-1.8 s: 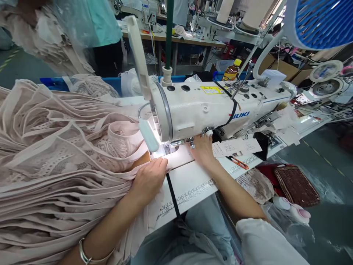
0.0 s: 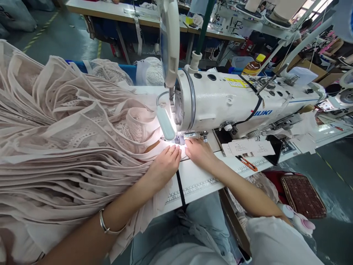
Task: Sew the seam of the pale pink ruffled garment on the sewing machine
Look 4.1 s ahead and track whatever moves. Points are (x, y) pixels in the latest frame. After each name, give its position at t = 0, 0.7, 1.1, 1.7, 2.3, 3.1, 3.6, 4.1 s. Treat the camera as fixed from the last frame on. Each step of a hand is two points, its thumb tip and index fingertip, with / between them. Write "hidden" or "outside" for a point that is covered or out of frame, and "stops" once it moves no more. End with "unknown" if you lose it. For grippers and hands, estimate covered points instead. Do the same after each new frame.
pale pink lace garment: (108, 144) (103, 143) (103, 142) (102, 139) (105, 138) (106, 139) (102, 137) (103, 138)
left hand: (174, 158)/(181, 151) (174, 161)/(182, 151) (173, 155)/(179, 151) (179, 156)/(184, 147) (178, 154)/(183, 145) (177, 154)/(183, 144) (172, 147)/(172, 151) (171, 150)/(181, 144)
right hand: (188, 146)/(186, 147) (185, 144)/(185, 148) (183, 150)/(180, 150) (193, 147)/(178, 143) (190, 145)/(176, 141) (188, 144)/(178, 144) (191, 148)/(177, 146) (192, 145)/(181, 146)

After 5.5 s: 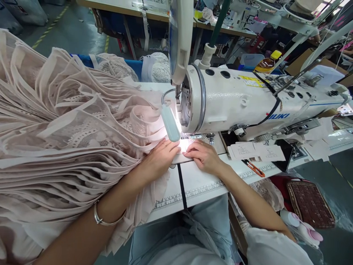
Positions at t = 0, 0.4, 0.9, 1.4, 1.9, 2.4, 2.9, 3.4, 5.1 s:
pale pink lace garment: (108, 135) (109, 134) (107, 133) (106, 132) (106, 132) (112, 128) (112, 127) (114, 129) (108, 125)
left hand: (174, 152)/(180, 153) (169, 152)/(181, 153) (171, 150)/(180, 147) (176, 145)/(181, 141) (174, 144)/(176, 146) (179, 145)/(181, 142) (179, 144)/(181, 141) (177, 144)/(179, 140) (150, 196)/(154, 203)
right hand: (193, 152)/(184, 157) (194, 151)/(183, 153) (194, 149)/(182, 148) (196, 149)/(181, 142) (194, 147)/(184, 143) (196, 147)/(185, 144) (197, 148)/(183, 141) (191, 147)/(183, 140) (159, 176)/(156, 167)

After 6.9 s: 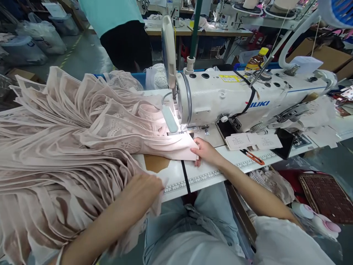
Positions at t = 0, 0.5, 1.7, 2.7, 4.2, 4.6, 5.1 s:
stack of pale pink garments: (69, 184) (93, 165) stops
small white label: hidden (232, 141) (193, 142) (190, 146) stops
left hand: (158, 187)/(157, 194) (171, 158)/(174, 158) (182, 152)/(185, 150) (179, 153)/(186, 145) (183, 151)/(186, 150) (183, 149)/(187, 144) (183, 148)/(186, 144)
right hand: (188, 150)/(192, 148) (231, 144)/(230, 139) (197, 146)/(197, 145) (195, 143)/(194, 145) (193, 142)/(184, 141) (198, 142)/(183, 139) (194, 141)/(183, 138)

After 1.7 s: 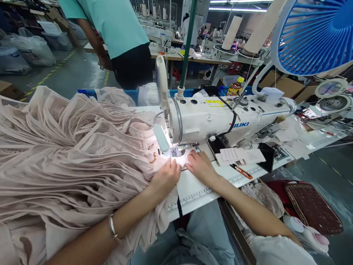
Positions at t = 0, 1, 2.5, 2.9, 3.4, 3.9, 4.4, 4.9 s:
small white label: (185, 158) (181, 162) (182, 164) (184, 163) (182, 162) (182, 161) (177, 157) (176, 158)
left hand: (173, 169)/(177, 167) (170, 171)/(178, 162) (175, 168)/(178, 166) (174, 166)/(179, 160) (174, 165)/(178, 160) (173, 163)/(178, 158) (167, 160)/(169, 163) (167, 161)/(170, 164)
right hand: (188, 162)/(189, 161) (186, 159)/(186, 161) (184, 158)/(176, 157) (189, 158)/(175, 155) (185, 157)/(174, 154) (184, 157)/(175, 154) (187, 157)/(177, 156) (188, 158)/(177, 158)

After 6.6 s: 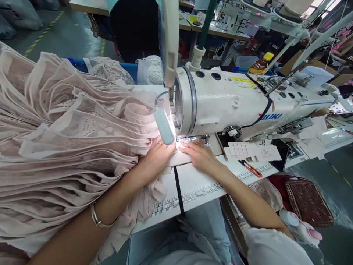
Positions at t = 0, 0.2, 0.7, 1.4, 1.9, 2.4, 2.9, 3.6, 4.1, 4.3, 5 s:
pale pink lace garment: (99, 130) (98, 130) (99, 129) (99, 121) (98, 123) (99, 122) (100, 122) (103, 108) hidden hidden hidden
pale pink lace garment: hidden hidden hidden hidden hidden hidden hidden (96, 134) (102, 129) (101, 128) (103, 132)
small white label: (179, 147) (178, 147) (180, 146) (185, 153) (185, 153) (184, 152) (183, 150) hidden hidden hidden hidden
small white label: hidden hidden hidden hidden hidden hidden hidden hidden (232, 147) (234, 145) (189, 152)
left hand: (169, 150)/(175, 150) (172, 149)/(175, 146) (168, 150)/(170, 156) (163, 145)/(168, 147) (166, 145)/(170, 147) (162, 146)/(168, 148) (163, 145)/(168, 148) (160, 151)/(165, 155) (167, 159)/(179, 154) (167, 157)/(178, 153) (168, 160)/(175, 149)
right hand: (192, 152)/(179, 150) (192, 151)/(178, 149) (190, 149)/(179, 145) (194, 149)/(184, 147) (195, 150)/(180, 144) (194, 150)/(180, 143) (193, 149)/(180, 143) (193, 149)/(184, 146) (232, 150)/(229, 147) (238, 148)/(234, 147) (189, 154)/(191, 150)

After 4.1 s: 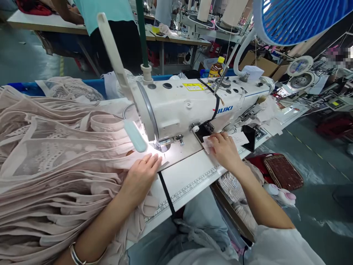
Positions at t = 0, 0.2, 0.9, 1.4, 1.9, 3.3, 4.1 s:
small white label: (208, 141) (209, 139) (172, 155) (168, 155) stops
left hand: (149, 167)/(161, 159) (149, 165)/(160, 158) (151, 167)/(157, 155) (154, 170)/(161, 158) (156, 169)/(162, 158) (159, 168)/(166, 158) (161, 165)/(166, 156)
right hand: (209, 144)/(206, 142) (212, 140)/(210, 141) (171, 157)/(173, 153) (175, 156)/(176, 156) (174, 154)/(173, 154) (166, 152)/(164, 155) (176, 152)/(160, 151)

